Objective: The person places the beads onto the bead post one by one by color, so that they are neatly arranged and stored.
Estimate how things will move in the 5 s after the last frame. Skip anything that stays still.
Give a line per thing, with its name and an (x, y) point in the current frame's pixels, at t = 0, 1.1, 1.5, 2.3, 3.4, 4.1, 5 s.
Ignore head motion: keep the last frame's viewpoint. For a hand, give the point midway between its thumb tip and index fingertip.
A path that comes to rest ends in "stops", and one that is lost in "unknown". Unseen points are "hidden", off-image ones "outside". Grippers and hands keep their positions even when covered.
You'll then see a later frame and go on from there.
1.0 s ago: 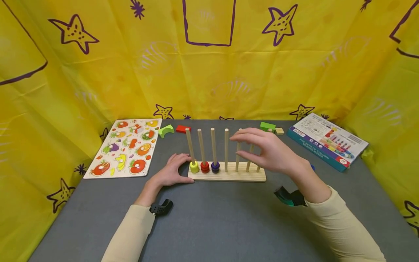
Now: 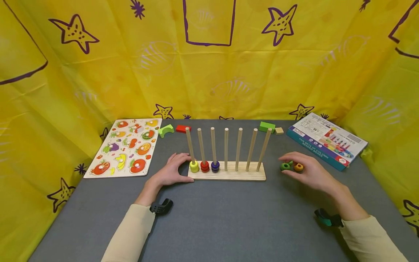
green wooden bead: (285, 167) (285, 164) (268, 174) (231, 136) (226, 170) stops
right hand: (281, 168) (283, 166) (266, 177) (227, 142) (232, 152) (266, 172) (285, 163)

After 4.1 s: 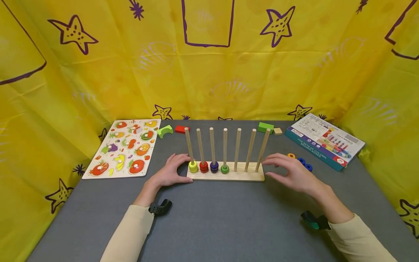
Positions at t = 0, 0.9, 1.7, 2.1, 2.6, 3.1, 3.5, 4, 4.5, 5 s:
green wooden bead: hidden (286, 162) (273, 167) (248, 173) (231, 147) (228, 128) (225, 166) stops
right hand: (264, 172) (283, 163) (270, 170) (246, 177) (227, 152) (222, 132) (221, 134) (233, 146) (254, 168) (281, 163)

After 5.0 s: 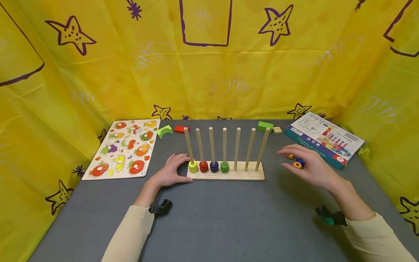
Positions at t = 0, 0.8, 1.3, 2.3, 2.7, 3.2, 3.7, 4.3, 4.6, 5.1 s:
orange wooden bead: (291, 156) (291, 154) (289, 152) (239, 177) (228, 156) (226, 129) (228, 124) (238, 125) (235, 169) (235, 169)
right hand: (281, 162) (286, 153) (286, 153) (236, 181) (225, 162) (221, 134) (223, 129) (233, 130) (234, 132) (238, 158)

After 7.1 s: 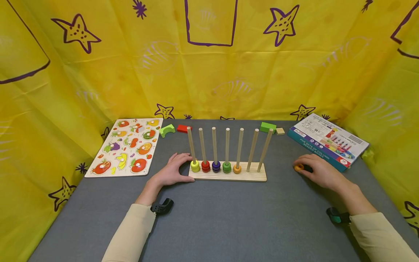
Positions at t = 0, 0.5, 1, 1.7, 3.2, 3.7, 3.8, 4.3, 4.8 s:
orange wooden bead: (299, 167) (283, 172) (261, 172) (247, 138) (238, 166) stops
right hand: (295, 170) (280, 175) (257, 176) (243, 143) (246, 148) (258, 163) (261, 165) (279, 164) (293, 161)

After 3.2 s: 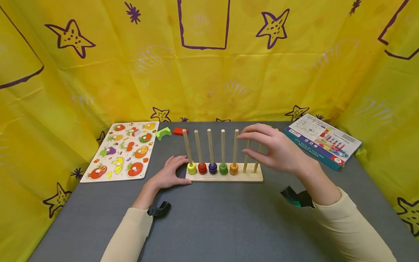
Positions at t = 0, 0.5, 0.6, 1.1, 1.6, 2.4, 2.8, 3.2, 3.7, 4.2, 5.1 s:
blue wooden bead: (298, 162) (298, 162) (298, 162) (298, 162) (298, 162) (298, 161) (298, 159) (292, 156) (276, 164) (263, 165) (253, 130)
right hand: (240, 148) (253, 163) (255, 165) (274, 164) (288, 160) (294, 162) (293, 160) (287, 158) (272, 167) (257, 169) (248, 134)

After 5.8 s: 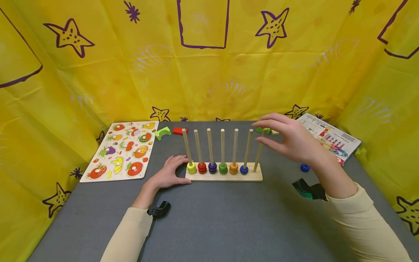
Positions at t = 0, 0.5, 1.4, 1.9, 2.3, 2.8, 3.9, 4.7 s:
blue wooden bead: (305, 167) (305, 167) (305, 167) (305, 167) (305, 166) (303, 166) (302, 161) (276, 168)
right hand: (253, 136) (270, 153) (293, 160) (300, 165) (302, 168) (302, 166) (300, 163) (273, 172)

